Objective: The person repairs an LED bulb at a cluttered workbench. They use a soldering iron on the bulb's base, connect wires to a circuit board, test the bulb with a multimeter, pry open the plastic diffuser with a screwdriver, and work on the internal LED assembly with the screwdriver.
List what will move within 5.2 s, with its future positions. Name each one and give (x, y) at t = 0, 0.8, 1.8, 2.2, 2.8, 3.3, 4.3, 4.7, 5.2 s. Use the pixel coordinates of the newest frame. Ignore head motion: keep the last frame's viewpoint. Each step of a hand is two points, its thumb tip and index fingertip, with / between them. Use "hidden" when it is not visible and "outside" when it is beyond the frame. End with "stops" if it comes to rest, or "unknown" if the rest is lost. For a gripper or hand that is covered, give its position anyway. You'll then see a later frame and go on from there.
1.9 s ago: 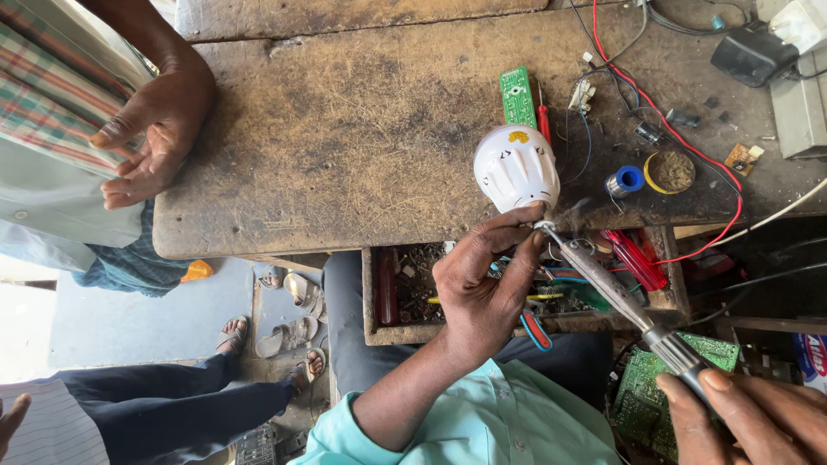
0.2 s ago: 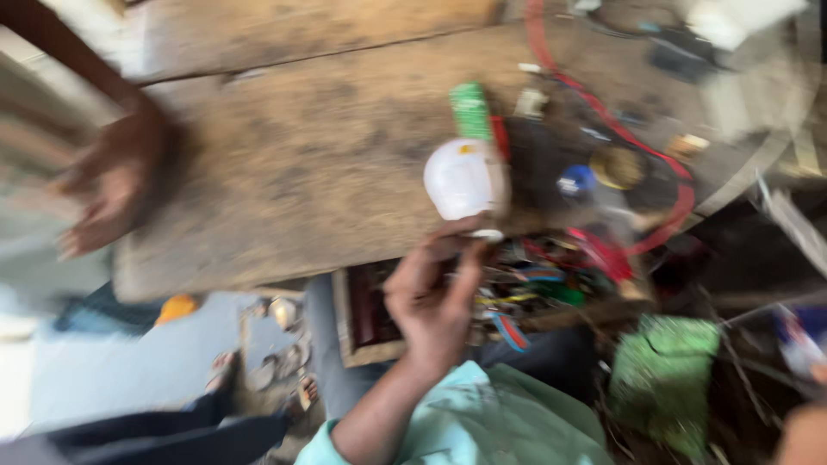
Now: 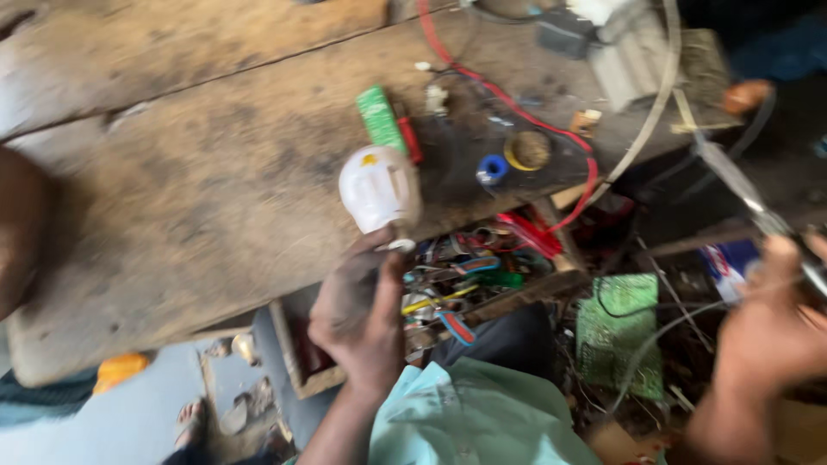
white LED bulb: (380, 192) (392, 185) (393, 185) (395, 186) (394, 188) (394, 190) (392, 190) stops
soldering iron: (762, 217) (666, 117) hidden hidden hidden hidden hidden hidden hidden
left hand: (394, 259)/(391, 255) (413, 248)/(411, 256) (416, 247)/(416, 250) (420, 249)/(420, 250) (416, 252)/(416, 258) (415, 257)/(414, 265) (412, 259)/(414, 262) (407, 258)/(410, 257) (400, 249)/(405, 246)
right hand: (750, 256)/(770, 248) (672, 160)/(675, 156) (626, 217)/(638, 196) unknown

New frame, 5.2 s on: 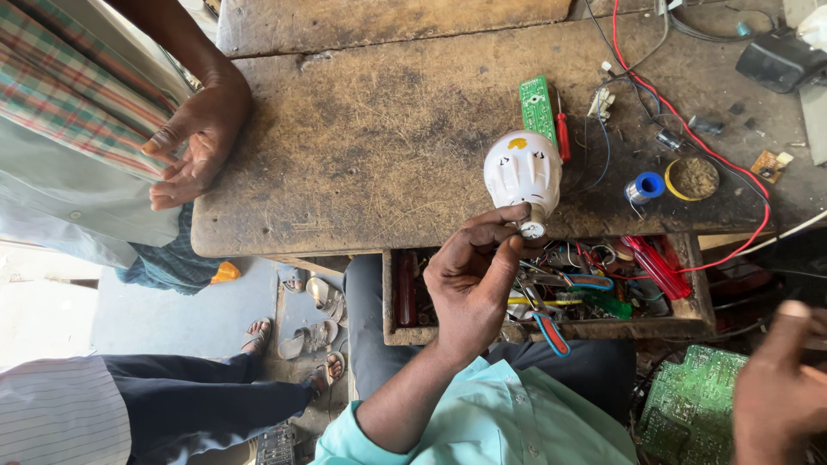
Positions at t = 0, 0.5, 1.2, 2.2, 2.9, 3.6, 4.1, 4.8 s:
white LED bulb: (522, 177) (523, 175) (535, 180) (485, 186) (412, 122) (402, 117) (382, 112) (398, 108)
thin blue wire: (607, 147) (607, 147) (607, 147) (607, 147) (564, 223) (640, 78) (622, 114) (699, 169)
small white plastic connector: (601, 103) (601, 103) (601, 103) (601, 103) (601, 103) (721, 157) (734, 174) (734, 174)
left hand: (513, 241)/(519, 240) (517, 243)/(522, 239) (529, 258)/(540, 243) (480, 170)/(447, 143) (429, 118)/(362, 96) (411, 102)/(348, 85) (392, 100)/(330, 84) (402, 107)/(332, 84)
right hand: (783, 322)/(789, 319) (572, 270)/(596, 239) (554, 252)/(566, 222) (525, 253)/(539, 231) (584, 231)/(571, 221) (797, 10)/outside outside outside/(819, 270)

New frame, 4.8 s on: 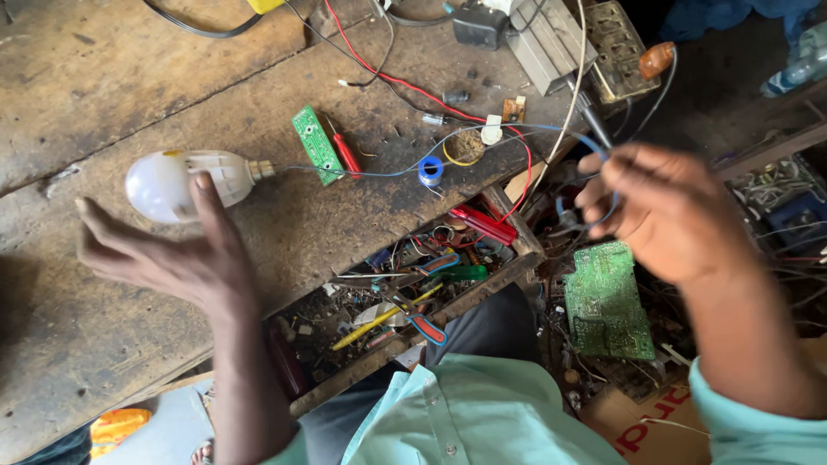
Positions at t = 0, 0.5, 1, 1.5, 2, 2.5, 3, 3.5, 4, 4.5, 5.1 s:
white LED bulb: (194, 185) (195, 156) stops
thin blue wire: (478, 130) (462, 142) (442, 164) (440, 164) (439, 165) (407, 159) (428, 163) (432, 163) stops
left hand: (201, 181)/(98, 193) (475, 278)/(475, 257) (477, 280)/(476, 274) (463, 286)/(465, 268) (468, 277)/(466, 261) (368, 228)/(366, 214) (463, 282)/(467, 263) (481, 296)/(485, 270) (467, 290)/(473, 263) (482, 293)/(483, 260) (457, 251)/(465, 245)
right hand: (620, 172)/(594, 172) (522, 245)/(502, 239) (498, 276)/(521, 241) (482, 287)/(498, 265) (487, 277)/(505, 258) (523, 366)/(556, 382) (489, 280)/(507, 241) (503, 271)/(511, 257) (496, 278)/(503, 266) (510, 288)/(529, 285) (552, 270)/(565, 246)

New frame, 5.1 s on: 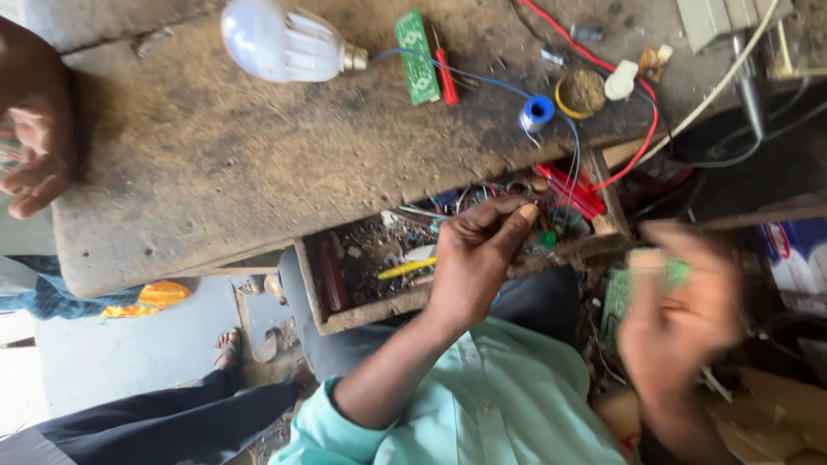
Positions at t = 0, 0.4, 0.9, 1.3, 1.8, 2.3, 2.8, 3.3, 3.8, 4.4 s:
left hand: (526, 213)/(536, 209) (543, 227)/(552, 223) (548, 228)/(557, 223) (547, 227)/(555, 222) (556, 240)/(558, 230) (559, 248)/(558, 231) (553, 228)/(561, 217) (556, 215)/(561, 203) (562, 229)/(564, 195) (567, 214)/(561, 198)
right hand: (630, 258)/(656, 235) (560, 269)/(580, 250) (598, 270)/(591, 250) (566, 270)/(566, 252) (585, 252)/(585, 229) (570, 249)/(575, 235) (559, 273)/(585, 237) (558, 256)/(586, 219) (592, 238)/(594, 225) (574, 250)/(582, 228)

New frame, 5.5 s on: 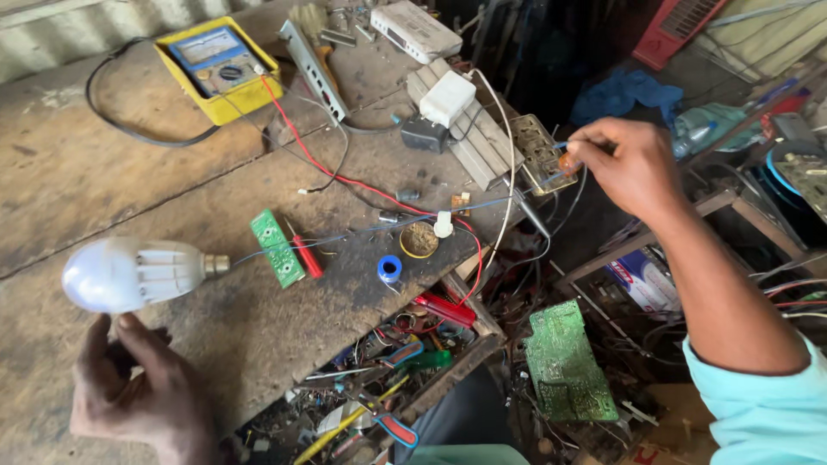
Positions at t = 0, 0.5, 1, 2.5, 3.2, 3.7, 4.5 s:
white LED bulb: (137, 274) (137, 274) (185, 266) (190, 259) stops
thin blue wire: (401, 223) (405, 210) (442, 185) (417, 219) (411, 221) (411, 222) (431, 203)
left hand: (119, 326)/(103, 318) (136, 331)/(116, 326) (117, 338)/(74, 337) (521, 246)/(520, 244) (513, 239)/(514, 235) (509, 240)/(509, 237) (172, 315)/(174, 315)
right hand: (576, 145)/(574, 143) (574, 130)/(567, 122) (633, 105)/(632, 104) (534, 242)/(526, 235) (543, 249)/(535, 242) (542, 239)/(537, 227) (586, 126)/(586, 123)

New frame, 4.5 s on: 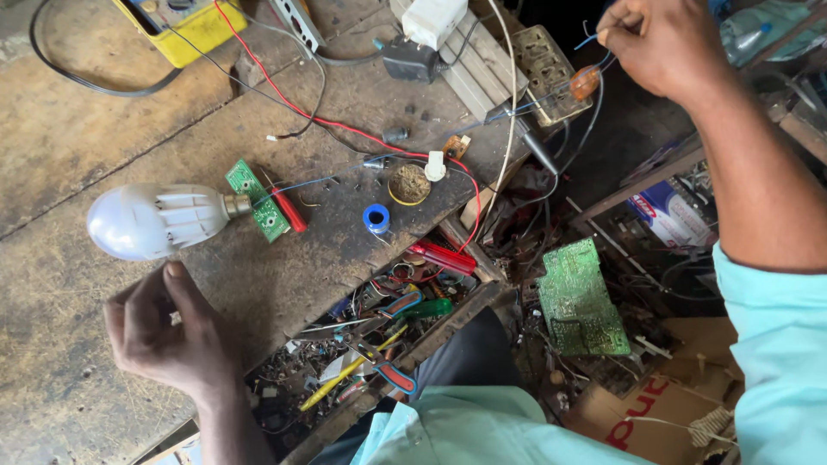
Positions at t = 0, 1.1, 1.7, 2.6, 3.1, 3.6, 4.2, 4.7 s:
left hand: (171, 275)/(174, 275) (196, 267)/(197, 269) (197, 264)/(199, 269) (197, 262)/(201, 264) (189, 251)/(203, 258) (159, 270)/(179, 280) (143, 272)/(172, 295) (147, 269)/(174, 291)
right hand: (609, 37)/(609, 33) (586, 53)/(585, 45) (593, 42)/(590, 42) (600, 46)/(598, 46) unknown

